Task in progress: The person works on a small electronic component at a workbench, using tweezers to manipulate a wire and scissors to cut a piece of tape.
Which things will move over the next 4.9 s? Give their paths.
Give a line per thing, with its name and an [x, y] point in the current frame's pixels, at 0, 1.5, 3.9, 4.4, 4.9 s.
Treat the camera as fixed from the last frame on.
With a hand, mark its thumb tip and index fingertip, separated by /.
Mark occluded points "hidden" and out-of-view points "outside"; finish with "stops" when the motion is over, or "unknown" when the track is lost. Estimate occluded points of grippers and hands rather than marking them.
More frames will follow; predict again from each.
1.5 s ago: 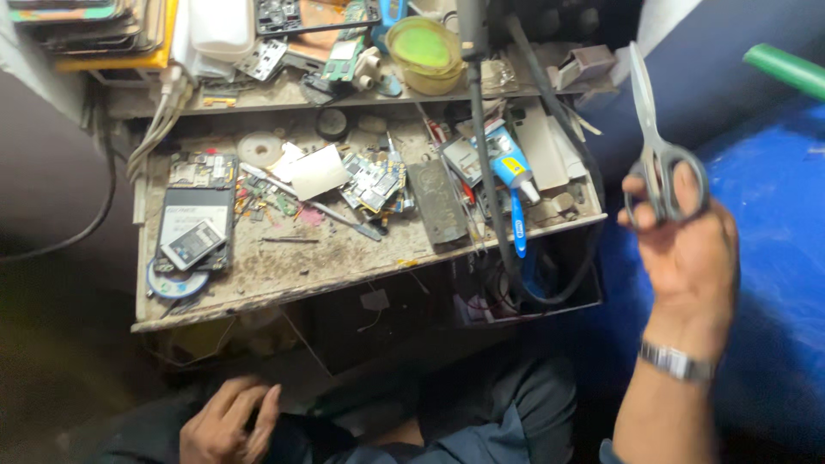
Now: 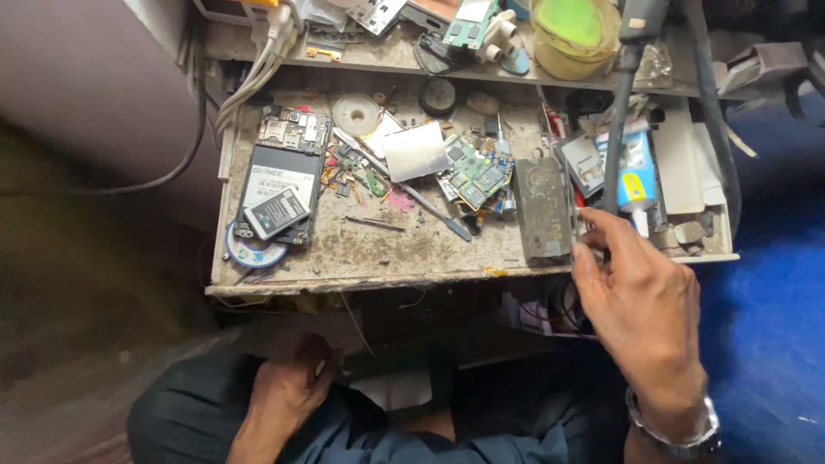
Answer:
metal tweezers: [574, 219] hidden outside hidden hidden
left hand: [336, 355]/[326, 355] [401, 394]/[415, 377] unknown

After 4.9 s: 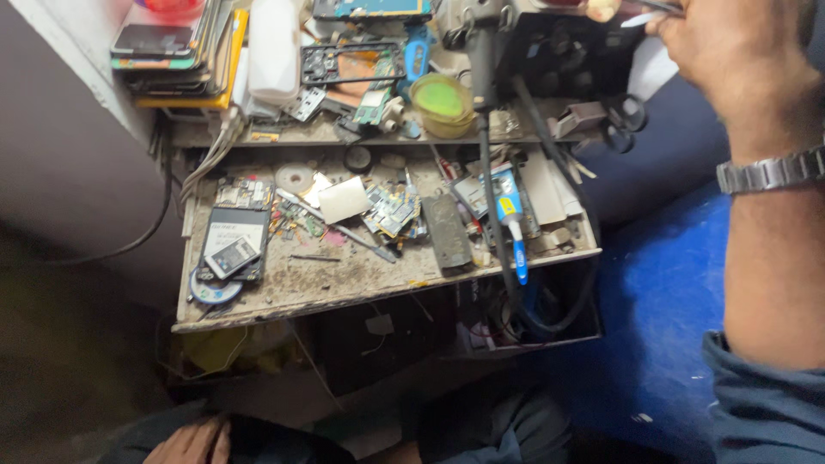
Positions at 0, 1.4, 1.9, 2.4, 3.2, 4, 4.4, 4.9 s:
metal tweezers: hidden [670, 296] [654, 305] [613, 296] [483, 347] [448, 360] [454, 354] [504, 259]
small translucent white glue bottle: hidden [649, 284] [632, 290] [593, 286] [459, 344] [434, 347] [433, 336] [476, 254]
small beige tape roll: [602, 9] [597, 75] hidden hidden hidden hidden hidden hidden
left hand: [228, 427]/[230, 411] [568, 65]/[562, 67] unknown

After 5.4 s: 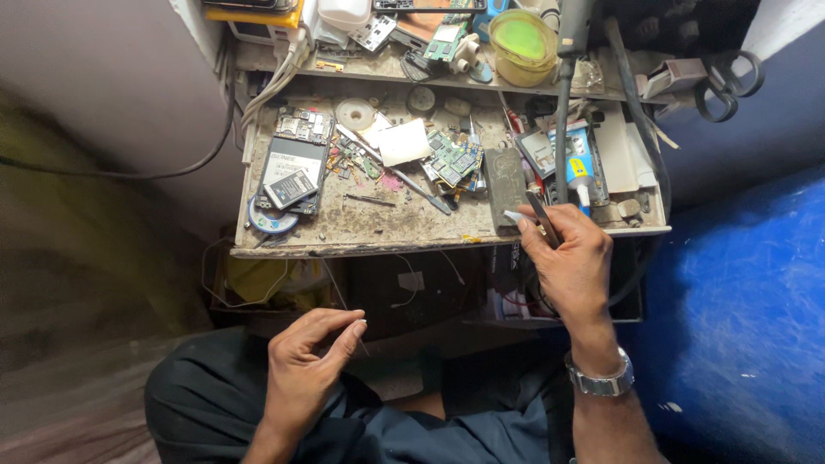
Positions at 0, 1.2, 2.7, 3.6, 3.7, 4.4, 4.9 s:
metal tweezers: [543, 220] [581, 218] [468, 279] [449, 284] [441, 282] [394, 35] [487, 130]
small translucent white glue bottle: [514, 217] [531, 215] [418, 284] [407, 288] [403, 285] [378, 47] [373, 72]
left hand: [361, 330]/[360, 313] [366, 309]/[367, 292] [395, 279]/[408, 265] [393, 285]/[402, 274] [391, 281]/[400, 266] [332, 352]/[334, 324] [339, 337]/[342, 312]
right hand: [522, 223]/[525, 206] [532, 227]/[533, 214] [430, 292]/[424, 278] [412, 294]/[413, 285] [405, 292]/[405, 282] [387, 61]/[391, 66] [489, 103]/[474, 108]

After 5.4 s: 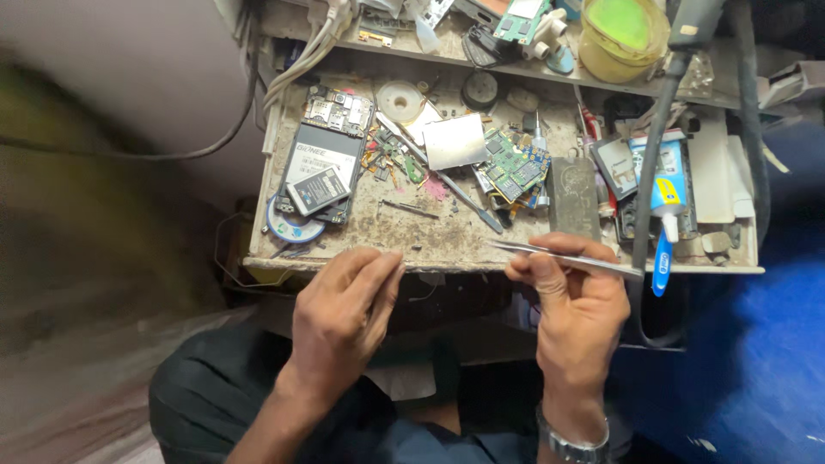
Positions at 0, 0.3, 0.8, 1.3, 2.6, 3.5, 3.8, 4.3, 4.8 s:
metal tweezers: [565, 258] [551, 268] [550, 271] [548, 269] [553, 258] [553, 257] [555, 259] [661, 273] [651, 266]
right hand: [546, 255]/[545, 245] [528, 258]/[542, 250] [522, 259]/[538, 251] [522, 259]/[535, 251] [532, 259]/[547, 246] [531, 257]/[544, 244] [534, 257]/[548, 246] [635, 265]/[657, 264] [626, 258]/[647, 258]

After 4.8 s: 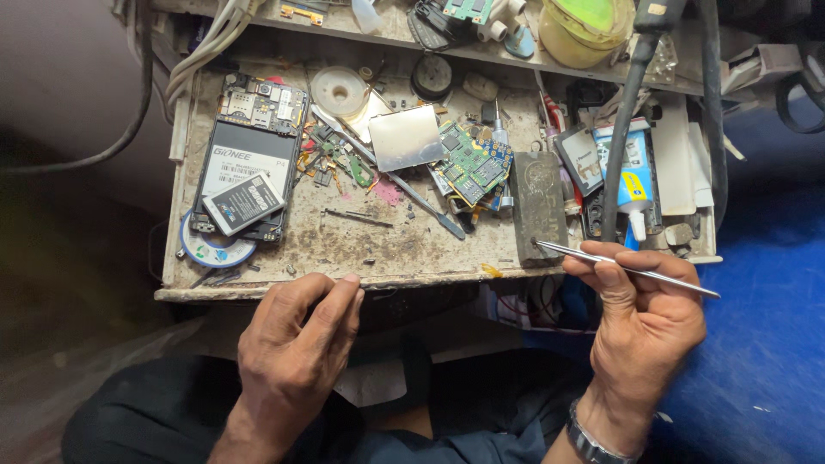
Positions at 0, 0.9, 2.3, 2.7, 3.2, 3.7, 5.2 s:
metal tweezers: [628, 268] [555, 271] [449, 260] [450, 260] [449, 261] [452, 256] [449, 255]
right hand: [602, 260]/[623, 259] [524, 271]/[542, 261] [430, 270]/[436, 252] [429, 270]/[436, 252] [428, 271]/[434, 254] [432, 265]/[443, 247] [431, 267]/[439, 247]

